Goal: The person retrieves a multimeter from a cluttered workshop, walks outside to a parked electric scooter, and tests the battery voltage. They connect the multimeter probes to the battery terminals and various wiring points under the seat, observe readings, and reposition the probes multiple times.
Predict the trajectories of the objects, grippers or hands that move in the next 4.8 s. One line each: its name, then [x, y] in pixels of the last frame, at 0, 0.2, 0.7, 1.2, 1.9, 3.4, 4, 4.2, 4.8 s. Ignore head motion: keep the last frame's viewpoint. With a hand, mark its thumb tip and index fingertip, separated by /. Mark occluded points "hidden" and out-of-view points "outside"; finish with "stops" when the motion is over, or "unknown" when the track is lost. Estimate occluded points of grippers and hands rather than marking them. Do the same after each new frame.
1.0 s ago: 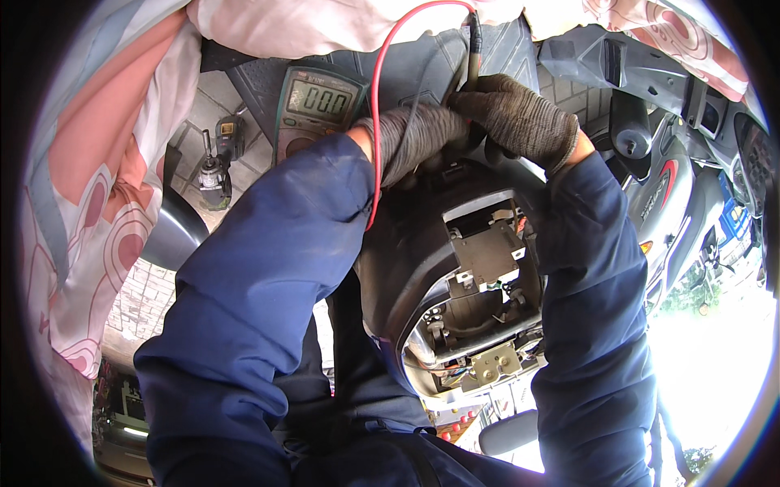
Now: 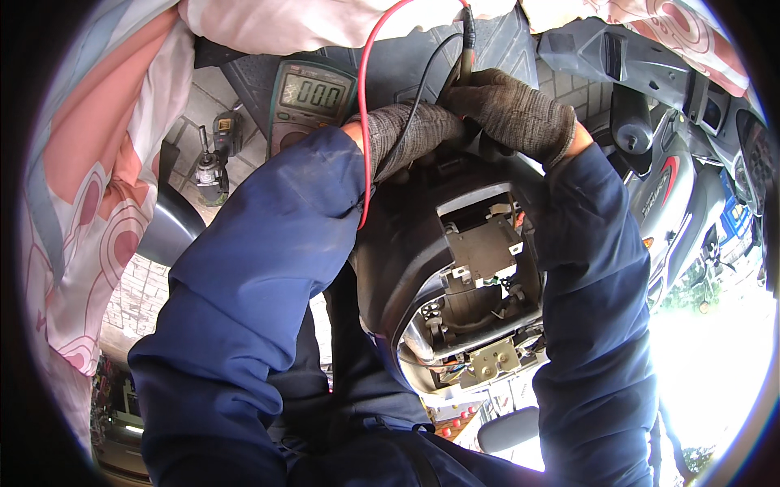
multimeter probe with red lead: [466, 65] [463, 66] [467, 62] [466, 64] [467, 62] [482, 88] [512, 111] [521, 118] [515, 120]
multimeter probe with black lead: [448, 82] [444, 78] [445, 88] [443, 89] [439, 87] [340, 136] [315, 131] [329, 144] [343, 162]
left hand: [470, 131]/[454, 145] [465, 127]/[452, 142] [461, 144]/[445, 153] [465, 142]/[448, 151] [458, 135]/[449, 151] [419, 179]/[418, 163] [415, 123]/[407, 135] [413, 137]/[411, 138] [422, 145]/[422, 141]
right hand: [457, 109]/[440, 109] [460, 111]/[441, 107] [459, 103]/[446, 109] [451, 95]/[446, 110] [450, 97]/[446, 109] [443, 127]/[447, 134] [443, 155]/[453, 147] [453, 163]/[466, 157] [443, 160]/[453, 149]

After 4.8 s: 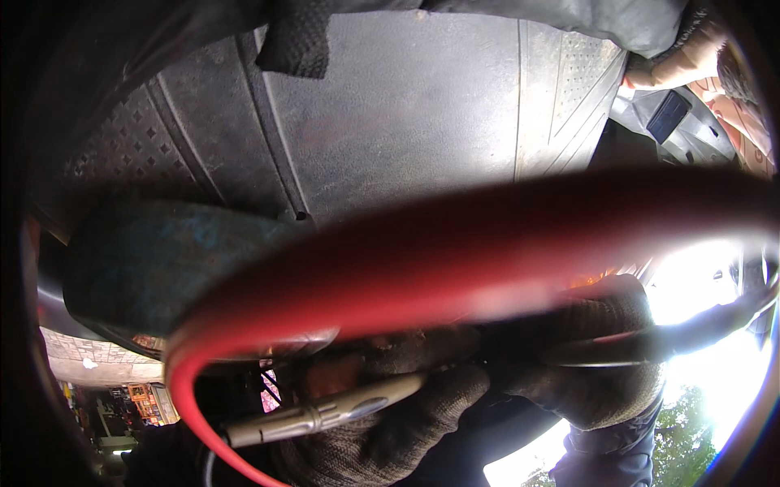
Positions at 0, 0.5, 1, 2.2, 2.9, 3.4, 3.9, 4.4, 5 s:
multimeter probe with red lead: [622, 348] [610, 325] [601, 326] [590, 314] [522, 458] outside [435, 448] [422, 439] hidden
multimeter probe with black lead: [327, 412] [349, 348] [356, 348] [387, 309] outside outside outside outside outside
left hand: [468, 368]/[464, 351] [472, 368]/[464, 354] [474, 369]/[466, 345] [471, 369]/[464, 346] outside outside outside/[413, 485] outside outside
right hand: [495, 380]/[502, 336] [501, 386]/[502, 343] [495, 387]/[502, 344] [490, 385]/[506, 340] [681, 406]/[685, 356] outside/[481, 485] [429, 457]/[431, 446] [423, 444]/[430, 427] [425, 472]/[437, 467]

